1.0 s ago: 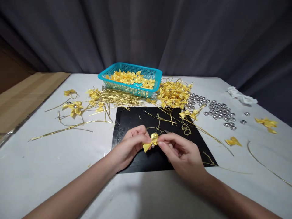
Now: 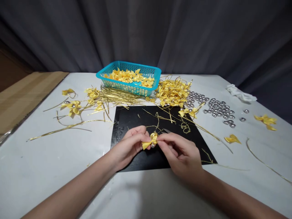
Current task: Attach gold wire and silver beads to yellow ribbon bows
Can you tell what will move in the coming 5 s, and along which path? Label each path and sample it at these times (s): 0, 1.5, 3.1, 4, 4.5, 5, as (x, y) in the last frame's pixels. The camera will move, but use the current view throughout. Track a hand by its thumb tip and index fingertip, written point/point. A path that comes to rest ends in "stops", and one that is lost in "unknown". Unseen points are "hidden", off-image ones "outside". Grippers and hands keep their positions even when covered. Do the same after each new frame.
yellow ribbon bow with silver bead: (151, 141) (152, 140) (157, 146) (157, 146) (156, 140) (154, 137)
needle with gold thread: hidden (158, 142) hidden hidden (159, 149) (170, 141)
left hand: (152, 140)/(138, 139) (152, 138)/(135, 139) (156, 146)/(139, 143) (156, 144)/(138, 143) (154, 140)/(136, 141) (153, 137)/(134, 141)

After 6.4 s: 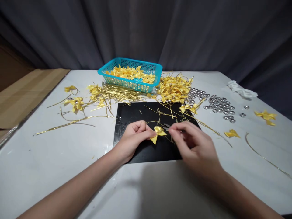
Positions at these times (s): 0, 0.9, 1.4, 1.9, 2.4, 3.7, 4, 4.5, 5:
needle with gold thread: (168, 131) (173, 139) (168, 141) stops
left hand: (157, 133)/(138, 136) (159, 131)/(146, 133) (161, 135)/(158, 128) (160, 133)/(159, 128) (160, 133)/(159, 128) (161, 138)/(160, 135) stops
right hand: (173, 130)/(171, 134) (182, 136)/(172, 130) (173, 136)/(167, 130) (173, 139)/(167, 140) (172, 141)/(167, 142) (170, 142)/(167, 144) (171, 141)/(167, 143) stops

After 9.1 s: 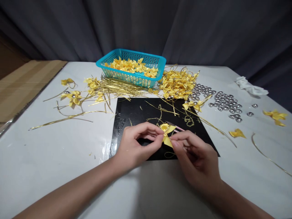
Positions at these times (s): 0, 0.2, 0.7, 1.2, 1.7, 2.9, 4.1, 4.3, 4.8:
yellow ribbon bow with silver bead: (167, 133) (166, 132) (165, 132) (167, 131) (167, 131) (161, 134) (163, 139) stops
needle with gold thread: (170, 145) (170, 145) (170, 145) (171, 145) (171, 145) (167, 152) (167, 154) (168, 153) (170, 153)
left hand: (162, 136)/(163, 136) (161, 136)/(163, 136) (161, 135)/(163, 135) (163, 136)/(164, 135) (163, 135)/(163, 134) (162, 135)/(154, 130) (161, 138)/(160, 136) (166, 140)/(163, 135) (162, 140)/(163, 140)
right hand: (173, 140)/(170, 146) (173, 140)/(170, 148) (173, 140)/(171, 146) (172, 140)/(171, 146) (172, 139)/(170, 144) (169, 141)/(164, 143) (159, 131)/(159, 136) (163, 130)/(161, 134) (164, 132)/(165, 136)

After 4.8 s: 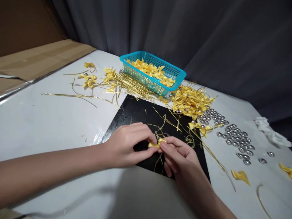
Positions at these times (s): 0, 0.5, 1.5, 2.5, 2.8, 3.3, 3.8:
needle with gold thread: (159, 164) (159, 163) (159, 162) (160, 161) (160, 161) (160, 160) (161, 156)
left hand: (155, 147)/(157, 149) (161, 146)/(161, 137) (152, 141)/(151, 144) (157, 143)/(157, 140) (160, 146)/(157, 145) (159, 148)/(155, 142) (157, 144)/(158, 140)
right hand: (160, 141)/(160, 146) (165, 138)/(165, 147) (166, 137)/(169, 154) (162, 142)/(163, 151) (162, 143)/(162, 150) (162, 146)/(163, 149) (164, 143)/(166, 148)

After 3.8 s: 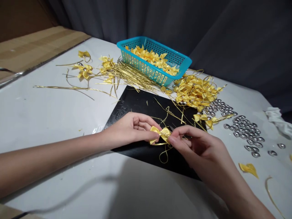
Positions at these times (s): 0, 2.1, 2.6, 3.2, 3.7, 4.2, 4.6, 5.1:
yellow ribbon bow with silver bead: (161, 134) (154, 130) (154, 128) (155, 129) (157, 135) stops
needle with gold thread: (165, 150) hidden hidden (167, 156) (165, 150) (163, 150) stops
left hand: (160, 137)/(161, 133) (155, 132)/(154, 129) (155, 131)/(153, 128) (156, 125)/(154, 127) (158, 133)/(153, 133) (160, 139)/(153, 134) (161, 140)/(152, 134) (159, 139)/(153, 135)

